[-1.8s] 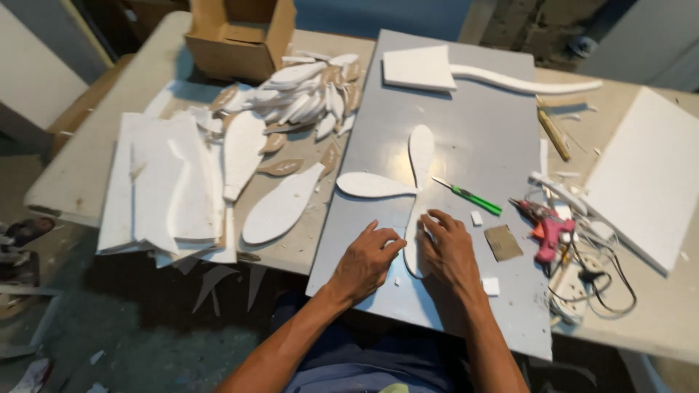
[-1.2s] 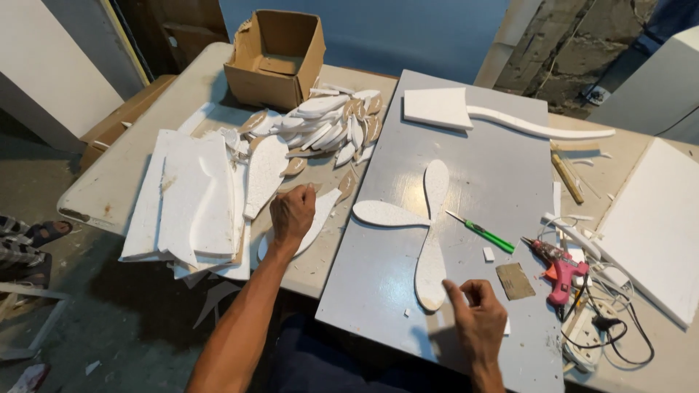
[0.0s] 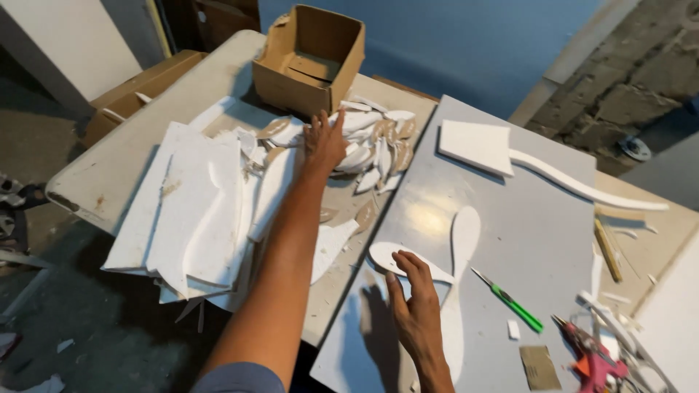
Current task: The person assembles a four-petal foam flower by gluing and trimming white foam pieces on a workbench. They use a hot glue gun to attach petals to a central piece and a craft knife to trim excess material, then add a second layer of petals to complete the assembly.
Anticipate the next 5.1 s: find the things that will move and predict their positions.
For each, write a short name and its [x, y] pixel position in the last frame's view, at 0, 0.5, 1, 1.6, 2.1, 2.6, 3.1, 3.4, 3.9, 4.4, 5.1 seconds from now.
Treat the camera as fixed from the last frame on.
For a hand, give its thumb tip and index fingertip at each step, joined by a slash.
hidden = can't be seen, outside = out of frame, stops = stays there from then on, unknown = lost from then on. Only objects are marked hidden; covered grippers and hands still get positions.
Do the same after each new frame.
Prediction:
white foam petal: hidden [370, 156] [492, 275] [530, 301] [508, 290] [492, 268] [420, 312] [410, 314] [411, 302] stops
white foam petal: hidden [356, 161] [418, 225] [386, 179] stops
green craft knife: [511, 302] [511, 302] [511, 302] [511, 302] [511, 302] [513, 299] [534, 299] [508, 323] [517, 369] [493, 358] [488, 362]
left hand: [348, 142]/[342, 109] [345, 185]/[340, 175] [427, 279]/[413, 272] [414, 221]/[384, 207] [472, 328]/[465, 318] [431, 279]/[434, 269] [454, 254]/[441, 229] [468, 293]/[468, 285] [468, 310]/[477, 299] [465, 326]/[475, 323] [465, 324]/[475, 323]
right hand: [391, 276]/[392, 255] [397, 240]/[404, 227] [469, 287]/[486, 264] [531, 322]/[514, 295] [503, 312]/[495, 291] [529, 324]/[524, 316] [535, 315]/[536, 307] [501, 339]/[502, 325] [509, 381]/[512, 358] [480, 374]/[487, 350] [471, 374]/[480, 348]

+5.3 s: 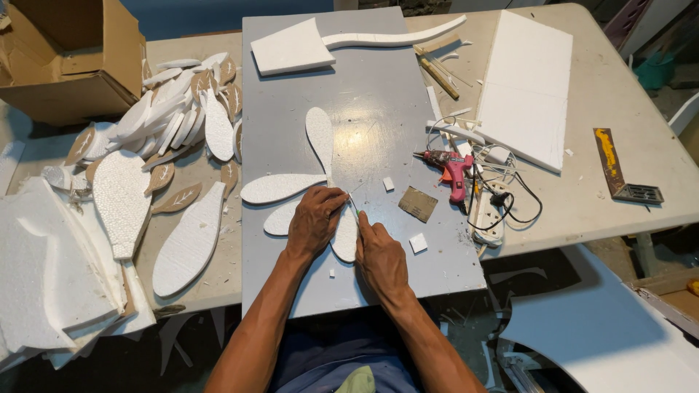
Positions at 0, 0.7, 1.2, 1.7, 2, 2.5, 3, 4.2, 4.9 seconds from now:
white foam flower assembly: [329, 179] [329, 179] [329, 179] [320, 182] [310, 177] [283, 152] [281, 155] [303, 172] [311, 172]
white foam petal: [286, 218] [286, 218] [349, 174] [367, 149] [381, 102] [379, 148] stops
green craft knife: [358, 219] [367, 217] [407, 200] stops
left hand: [342, 203]/[350, 197] [342, 201]/[349, 194] [326, 140]/[317, 132] [338, 237]/[331, 225] [344, 220]/[323, 202] [295, 194]/[285, 178] [297, 198]/[289, 186] [290, 177]/[295, 170] [304, 175]/[307, 170]
right hand: [361, 235]/[360, 214] [370, 236]/[369, 222] [335, 199]/[360, 160] [365, 168]/[379, 165] [379, 122]/[388, 120] [354, 184]/[356, 184] [328, 219]/[328, 218] [311, 181]/[315, 173] [319, 179]/[318, 182]

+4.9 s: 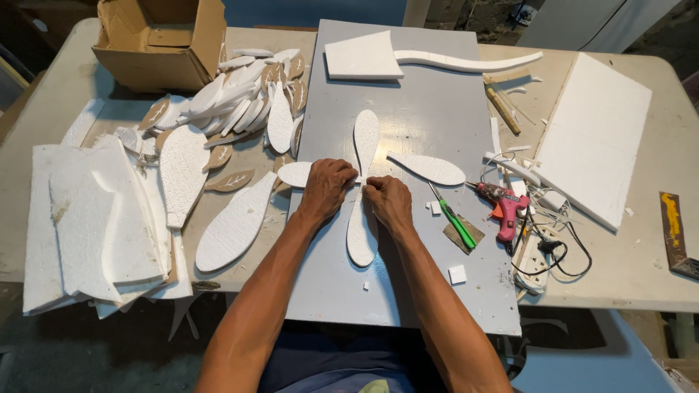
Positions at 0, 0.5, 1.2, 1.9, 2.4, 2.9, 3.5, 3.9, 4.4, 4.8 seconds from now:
white foam flower assembly: [363, 180] [363, 178] [365, 179] [383, 170] [383, 172] [383, 172] [380, 173] [384, 172] [377, 173] [377, 173]
white foam petal: [430, 168] [430, 168] [433, 168] [434, 166] [434, 172] [435, 171] [432, 174] [432, 175] [428, 176] [426, 188]
green craft knife: [454, 221] [446, 207] [440, 258] stops
left hand: [353, 181]/[358, 177] [352, 186]/[360, 175] [349, 186]/[358, 183] [368, 178]/[377, 174] [368, 178]/[378, 176] [367, 179]/[377, 176] [367, 179]/[374, 175] [364, 172]/[371, 167] [432, 187]/[420, 182] [408, 178]/[410, 189]
right hand: [367, 188]/[365, 191] [442, 219]/[449, 211] [408, 174]/[400, 163] [406, 176]/[394, 170] [405, 180]/[396, 177] [403, 182]/[396, 179] [456, 230]/[452, 226] [449, 192]/[453, 180] [431, 192]/[422, 159] [492, 226]/[507, 227]

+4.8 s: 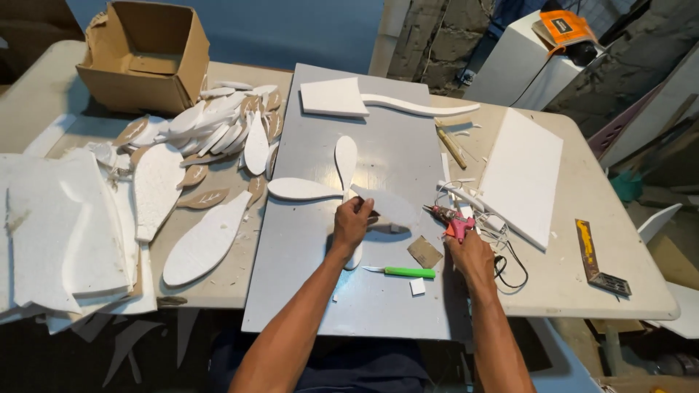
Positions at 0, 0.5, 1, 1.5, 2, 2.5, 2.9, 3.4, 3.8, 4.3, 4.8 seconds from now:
white foam flower assembly: [346, 192] [346, 192] [346, 192] [346, 192] [346, 192] [346, 188] [309, 165] [336, 189] [348, 194] stops
white foam petal: [389, 206] [388, 216] [386, 213] [388, 215] [389, 217] [387, 189] [395, 186] [396, 192] [381, 199] [378, 198] [386, 199]
pink hot glue gun: [457, 222] [450, 194] [402, 185] [399, 185] [457, 183] [474, 219] stops
left hand: [374, 197]/[375, 207] [375, 207]/[377, 218] [375, 210]/[375, 218] [376, 211]/[375, 219] [377, 209]/[377, 221] [347, 195]/[349, 185] [287, 167]/[300, 153] [321, 194]/[329, 188] [329, 201]/[340, 194] [328, 204]/[341, 196] [328, 207]/[341, 200]
right hand: [445, 242]/[458, 244] [433, 210]/[442, 192] [392, 191]/[401, 196] [393, 191]/[402, 196] [450, 187]/[453, 204] [392, 206]/[385, 188] [398, 205]/[393, 184] [401, 206]/[396, 189] [380, 209]/[377, 193] [371, 205]/[369, 194] [372, 209]/[367, 199]

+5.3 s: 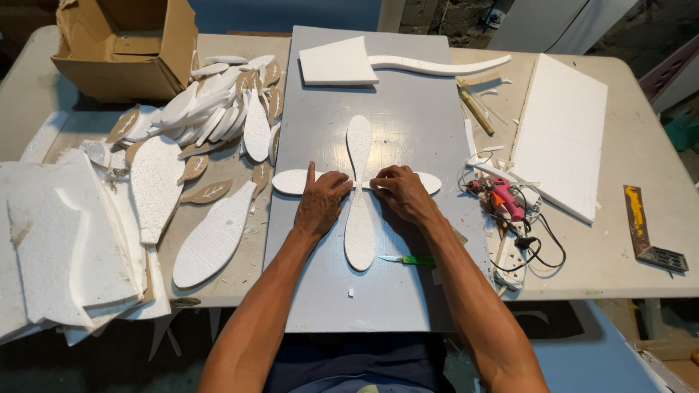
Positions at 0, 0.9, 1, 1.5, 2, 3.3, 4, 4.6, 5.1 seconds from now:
small white foam scrap: hidden [413, 212] [410, 211] hidden hidden hidden [391, 238] stops
left hand: [338, 195]/[352, 186] [361, 205]/[356, 199] [362, 206]/[354, 201] [361, 206]/[353, 200] [358, 202]/[353, 195] [361, 204]/[356, 194] [331, 190]/[340, 179] [360, 262]/[353, 233] [313, 227]/[316, 249]
right hand: [380, 192]/[369, 184] [408, 214]/[416, 214] [408, 212]/[412, 208] [365, 188]/[362, 189] [400, 226]/[393, 218] [384, 205]/[366, 192] [416, 242]/[411, 241] [362, 267]/[364, 245] [391, 282]/[382, 268]

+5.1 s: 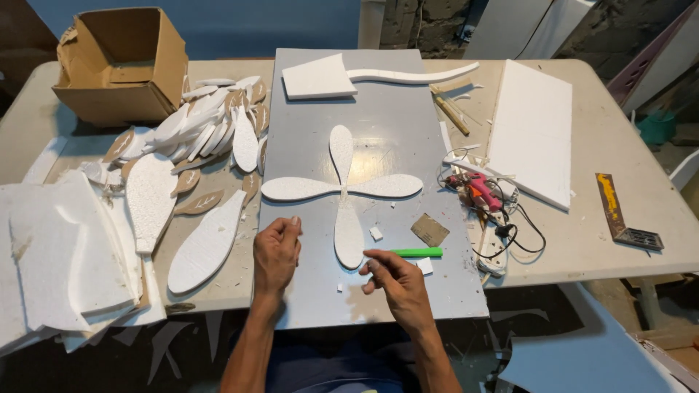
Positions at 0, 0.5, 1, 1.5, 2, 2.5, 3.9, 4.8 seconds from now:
white foam petal: [245, 142] [245, 142] [245, 142] [245, 142] [244, 138] [296, 142] [304, 158] [301, 158]
left hand: [297, 219]/[301, 239] [345, 267]/[348, 266] [330, 269]/[343, 272] [244, 204]/[228, 186] [245, 163]/[232, 165] [267, 126]/[268, 115] [318, 169]/[323, 169] [332, 180]/[334, 177]
right hand: [372, 264]/[364, 253] [354, 262]/[356, 250] [360, 266]/[369, 286] [402, 216]/[407, 223] [378, 211]/[386, 231] [397, 176]/[387, 184] [340, 242]/[340, 225] [341, 240]/[340, 226]

